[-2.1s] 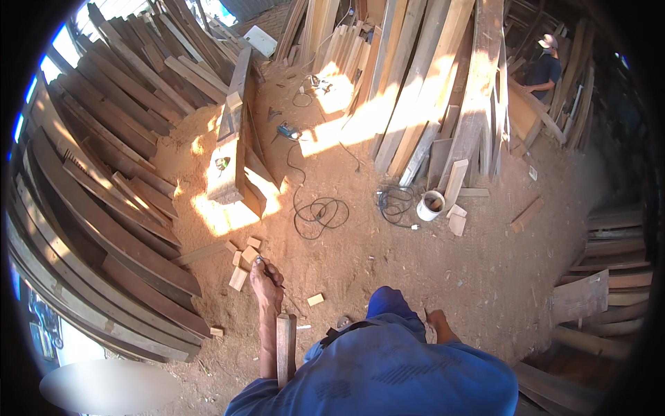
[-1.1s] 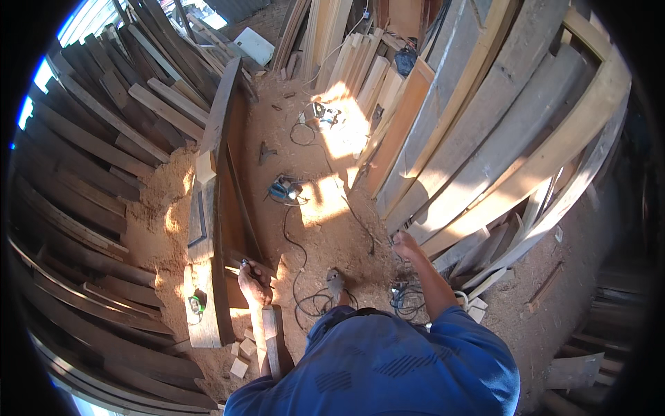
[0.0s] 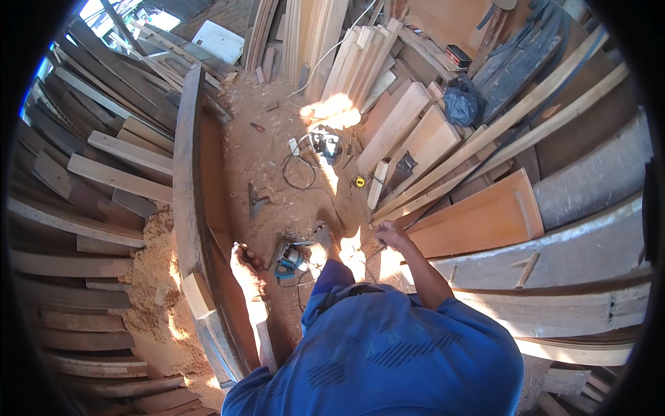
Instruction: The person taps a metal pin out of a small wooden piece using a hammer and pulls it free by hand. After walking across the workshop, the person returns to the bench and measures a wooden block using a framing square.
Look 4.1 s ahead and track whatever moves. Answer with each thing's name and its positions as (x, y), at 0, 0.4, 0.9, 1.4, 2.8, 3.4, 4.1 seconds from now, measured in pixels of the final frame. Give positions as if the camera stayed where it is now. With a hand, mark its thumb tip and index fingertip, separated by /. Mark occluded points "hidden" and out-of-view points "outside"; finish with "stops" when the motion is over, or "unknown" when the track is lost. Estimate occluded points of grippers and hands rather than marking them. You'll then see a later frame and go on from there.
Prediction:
wooden-handled hammer: (262, 338) (223, 238) (216, 182) (237, 139) (271, 98) (268, 105) (280, 94)
small hollow tube sleeve: (239, 248) (222, 166) (224, 124) (250, 106) (287, 89) (281, 94) (273, 76)
long steel pin: hidden hidden hidden hidden (416, 46) (416, 46) (374, 36)
left hand: (237, 246)/(243, 248) (221, 166)/(226, 167) (224, 124)/(227, 125) (251, 105)/(253, 107) (289, 91)/(292, 92) (283, 96)/(287, 98) (273, 76)/(276, 76)
right hand: (377, 235)/(376, 232) (364, 179)/(368, 175) (389, 96)/(388, 94) (411, 54)/(412, 52) (420, 48)/(422, 45) (419, 48)/(423, 45) (370, 38)/(372, 38)

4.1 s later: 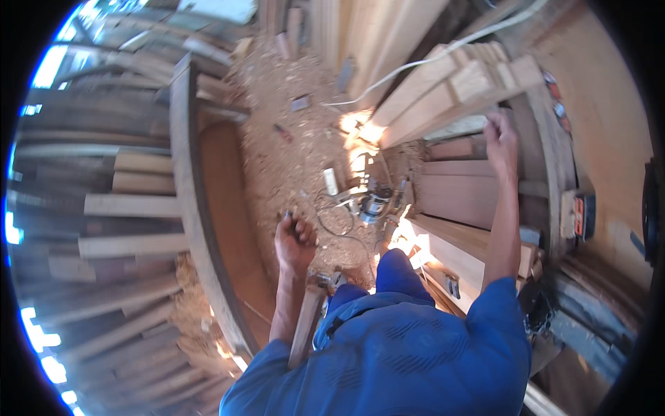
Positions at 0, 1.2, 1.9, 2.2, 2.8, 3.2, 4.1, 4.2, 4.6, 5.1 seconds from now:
wooden-handled hammer: (306, 324) (271, 402) (266, 410) (269, 407) outside outside (275, 396) (272, 372) (226, 337) (210, 386)
small hollow tube sleeve: (288, 216) (203, 358) (197, 370) (199, 368) (193, 378) (186, 386) (158, 389) (158, 395) (162, 391) (172, 384)
long steel pin: (492, 121) (224, 363) (216, 378) (213, 375) (204, 377) (205, 380) (177, 387) (175, 394) (178, 390) (181, 377)
left hand: (288, 217)/(293, 220) (198, 355)/(195, 358) (196, 368)/(193, 371) (197, 365)/(195, 367) (190, 376)/(188, 380) (187, 385)/(185, 386) (160, 386)/(162, 389) (157, 393)/(162, 395) (162, 389)/(165, 391) (166, 382)/(168, 385)
right hand: (484, 124)/(486, 118) (220, 367)/(216, 364) (214, 377)/(209, 379) (221, 378)/(215, 376) (213, 376)/(210, 374) (210, 375)/(208, 371) (270, 393)/(271, 380) (271, 369)/(272, 357) (246, 349)/(249, 338) (215, 391)/(215, 387)

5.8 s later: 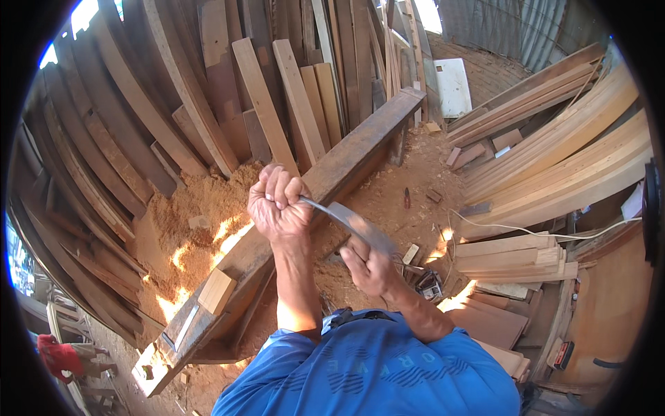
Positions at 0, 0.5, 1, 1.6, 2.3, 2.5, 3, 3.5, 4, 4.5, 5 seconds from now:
wooden-handled hammer: (359, 239) (361, 237) (380, 216) (378, 227) (369, 210) (403, 231) (372, 250) (384, 251) (380, 266) (358, 250) (378, 253)
small hollow tube sleeve: (270, 187) (270, 185) (297, 188) (304, 198) (290, 183) (272, 187) (258, 182) (267, 183) (274, 181) (277, 183) (284, 190)
long steel pin: (313, 204) (314, 200) (339, 229) (337, 223) (331, 220) (310, 205) (301, 210) (317, 215) (317, 214) (320, 220) (324, 231)
left hand: (262, 177)/(259, 183) (261, 174)/(259, 180) (292, 188)/(296, 192) (298, 204)/(309, 190) (287, 179)/(294, 185) (268, 171)/(264, 184) (260, 173)/(256, 189) (265, 177)/(277, 181) (274, 178)/(275, 191) (277, 179)/(279, 193) (285, 188)/(298, 203)
right hand: (348, 252)/(357, 264) (354, 264)/(357, 263) (363, 234)/(357, 232) (359, 236)/(361, 239) (346, 230)/(347, 228) (366, 245)/(365, 237) (346, 251)/(354, 261) (347, 250)/(354, 258) (347, 255)/(357, 257) (344, 255)/(348, 252) (354, 261)/(362, 265)

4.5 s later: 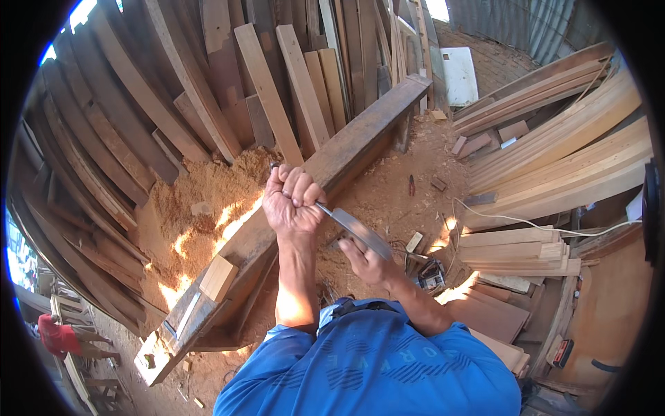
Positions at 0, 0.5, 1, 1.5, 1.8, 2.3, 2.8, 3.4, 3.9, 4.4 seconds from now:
wooden-handled hammer: (361, 239) (381, 243) (376, 198) (410, 194) (420, 210) (455, 227) (496, 282) (558, 369) stops
small hollow tube sleeve: (277, 170) (284, 177) (354, 220) (359, 229) (389, 228) (404, 218) (462, 265) (467, 246) (496, 265) (501, 264)
long steel pin: (322, 208) (326, 219) (344, 235) (360, 249) (373, 250) (392, 251) hidden hidden hidden hidden
short metal bit: hidden (277, 170) (357, 214) (378, 211) (397, 223) (437, 219) (476, 273) (563, 359) hidden hidden
left hand: (277, 166)/(279, 180) (285, 176)/(299, 190) (355, 224)/(352, 241) (356, 237)/(363, 240) (388, 226)/(386, 236) (400, 220)/(400, 231) (463, 267)/(455, 271) (471, 252)/(464, 257) (497, 264)/(493, 271) (504, 266)/(498, 272)
right hand: (347, 244)/(351, 241) (357, 250)/(364, 255) (360, 218)/(357, 205) (390, 202)/(383, 205) (402, 216)/(395, 218) (439, 222)/(435, 218) (489, 279)/(486, 282) (563, 362)/(562, 365) (560, 368)/(560, 371) (558, 370)/(558, 373)

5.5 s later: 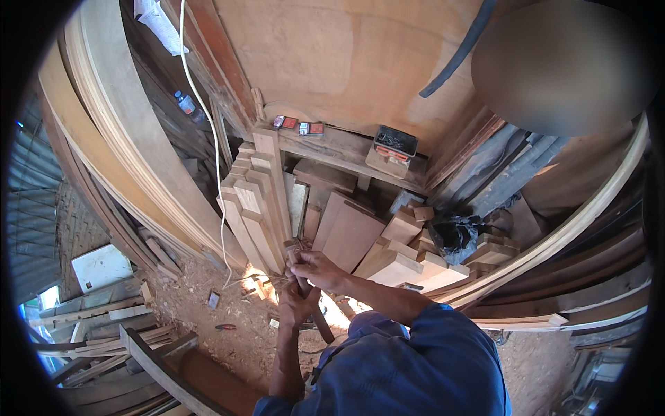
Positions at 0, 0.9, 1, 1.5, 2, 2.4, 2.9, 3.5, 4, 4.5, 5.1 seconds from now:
wooden-handled hammer: (301, 279) (288, 296) (289, 295) (288, 295) (288, 293) (247, 329) outside outside outside outside outside
small hollow tube sleeve: (289, 287) hidden hidden hidden hidden hidden (283, 394) outside outside outside outside
left hand: (319, 288)/(311, 292) (304, 317)/(302, 323) (305, 316)/(302, 323) (305, 315)/(303, 322) (306, 315)/(303, 320) (294, 325)/(294, 326) (288, 392)/(290, 389) outside outside outside outside
right hand: (294, 264)/(293, 265) (410, 140)/(411, 137) (410, 140)/(412, 135) (411, 140)/(414, 137) (404, 132)/(407, 133) (313, 267)/(315, 268) (257, 376)/(262, 379) outside outside outside outside

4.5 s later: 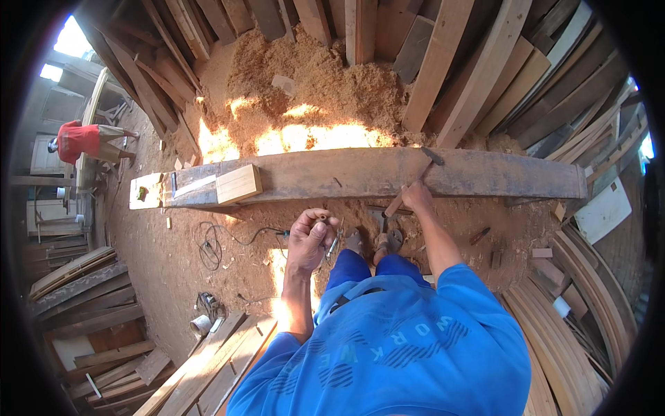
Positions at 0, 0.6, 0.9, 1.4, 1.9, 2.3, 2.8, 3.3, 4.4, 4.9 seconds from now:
wooden-handled hammer: (418, 181) (381, 222) stops
small hollow tube sleeve: (322, 217) (285, 203) (266, 213) (283, 189) (307, 196) (303, 198) (308, 194) (314, 184) (312, 181) (309, 191)
long steel pin: (331, 248) (295, 225) hidden hidden hidden hidden hidden hidden hidden hidden
slim dark metal bit: (338, 182) (335, 185) (345, 171) (305, 173) (302, 214) (288, 222) (301, 211) (314, 196) (319, 184) (303, 206)
left hand: (322, 224)/(323, 212) (276, 207)/(293, 200) (256, 221)/(271, 207) (269, 198)/(292, 181) (310, 205)/(301, 186) (306, 207)/(306, 191) (316, 200)/(315, 181) (320, 190)/(318, 172) (310, 200)/(297, 166) (312, 197)/(317, 179)
right hand: (406, 188)/(415, 185) (338, 187)/(343, 179) (345, 184)/(347, 175) (339, 169)/(342, 153) (336, 206)/(339, 189) (321, 210)/(321, 196) (325, 202)/(325, 189) (338, 187)/(333, 176) (340, 167)/(341, 172) (326, 192)/(332, 188)

